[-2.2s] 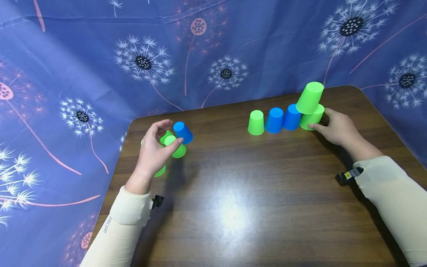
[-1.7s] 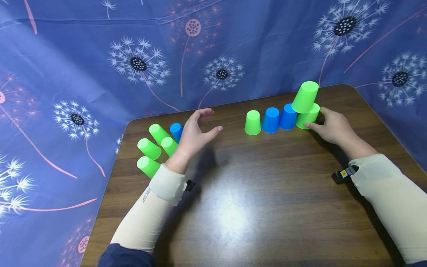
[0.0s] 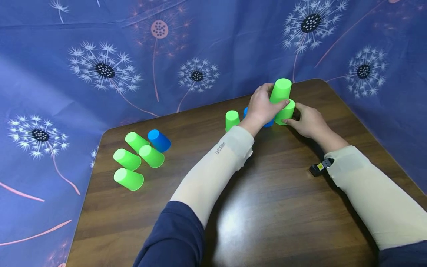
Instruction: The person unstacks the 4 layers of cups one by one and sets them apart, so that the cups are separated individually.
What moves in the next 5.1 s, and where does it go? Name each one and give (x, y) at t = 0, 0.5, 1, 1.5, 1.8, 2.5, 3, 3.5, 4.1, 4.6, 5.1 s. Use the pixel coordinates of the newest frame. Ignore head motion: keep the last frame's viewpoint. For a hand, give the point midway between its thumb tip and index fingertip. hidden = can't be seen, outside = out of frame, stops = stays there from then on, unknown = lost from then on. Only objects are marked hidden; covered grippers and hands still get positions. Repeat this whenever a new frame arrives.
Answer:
green plastic cup: (281, 93) (279, 92) (255, 97) (216, 112) (194, 124) (161, 163) (152, 174) (149, 176) stops
left hand: (286, 90) (284, 88) (260, 93) (220, 109) (197, 122) (166, 159) (157, 171) (155, 173) (151, 168) (184, 144) (219, 125)

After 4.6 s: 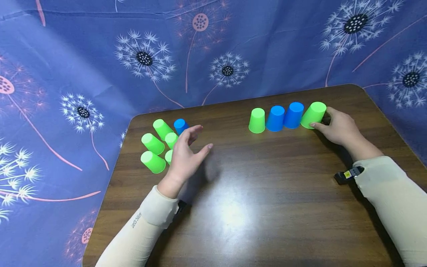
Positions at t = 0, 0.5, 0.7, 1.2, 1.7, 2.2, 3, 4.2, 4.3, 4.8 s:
green plastic cup: (258, 120) (258, 120) (258, 120) (259, 120) (259, 120) (258, 121) (233, 128) (138, 140) (132, 139) (122, 146)
left hand: (210, 135) (245, 121) (252, 118) (261, 114) (265, 112) (265, 114) (237, 122) (135, 133) (128, 133) (118, 140)

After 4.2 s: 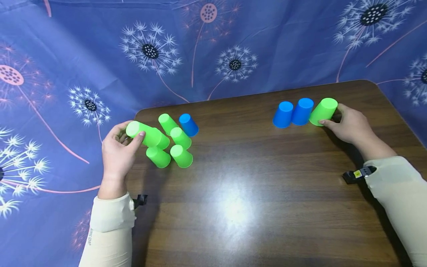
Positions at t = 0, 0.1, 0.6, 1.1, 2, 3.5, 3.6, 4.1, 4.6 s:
green plastic cup: (144, 134) (139, 134) (128, 140) (139, 147) stops
left hand: (141, 127) (134, 127) (124, 134) (136, 141) (134, 138) (245, 112) (253, 111) (278, 109) (289, 109)

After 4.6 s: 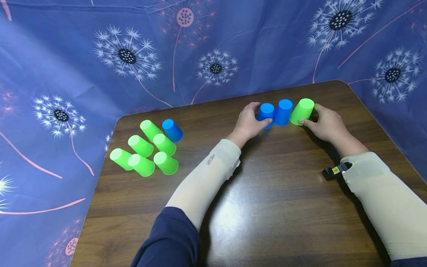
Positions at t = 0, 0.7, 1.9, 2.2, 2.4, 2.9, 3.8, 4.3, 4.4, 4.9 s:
blue plastic cup: (266, 116) (263, 117) (221, 138) (209, 146) (201, 155) (177, 174) (144, 183) stops
left hand: (270, 110) (270, 110) (225, 132) (213, 142) (205, 151) (179, 171) (144, 179) (143, 179) (143, 179) (136, 174)

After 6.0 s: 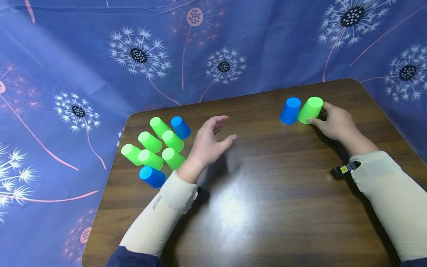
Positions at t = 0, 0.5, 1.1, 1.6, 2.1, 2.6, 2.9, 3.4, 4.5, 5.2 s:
blue plastic cup: (290, 111) (290, 111) (290, 111) (291, 110) (292, 109) (285, 109) (277, 110) (258, 115) (210, 150) (193, 170)
left hand: (236, 127) (267, 116) (287, 108) (295, 106) (299, 105) (293, 103) (284, 104) (265, 110) (214, 147) (195, 169)

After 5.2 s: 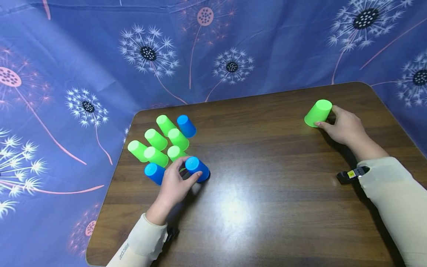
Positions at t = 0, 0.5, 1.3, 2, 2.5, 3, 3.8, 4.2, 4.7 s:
green plastic cup: (318, 113) (318, 113) (318, 113) (311, 116) (280, 124) (255, 137) (225, 149) (216, 157) (212, 160)
left hand: (200, 167) (196, 172) stops
right hand: (328, 117) (328, 117) (327, 114) (319, 117) (288, 126) (262, 140) (230, 152) (220, 159) (216, 162)

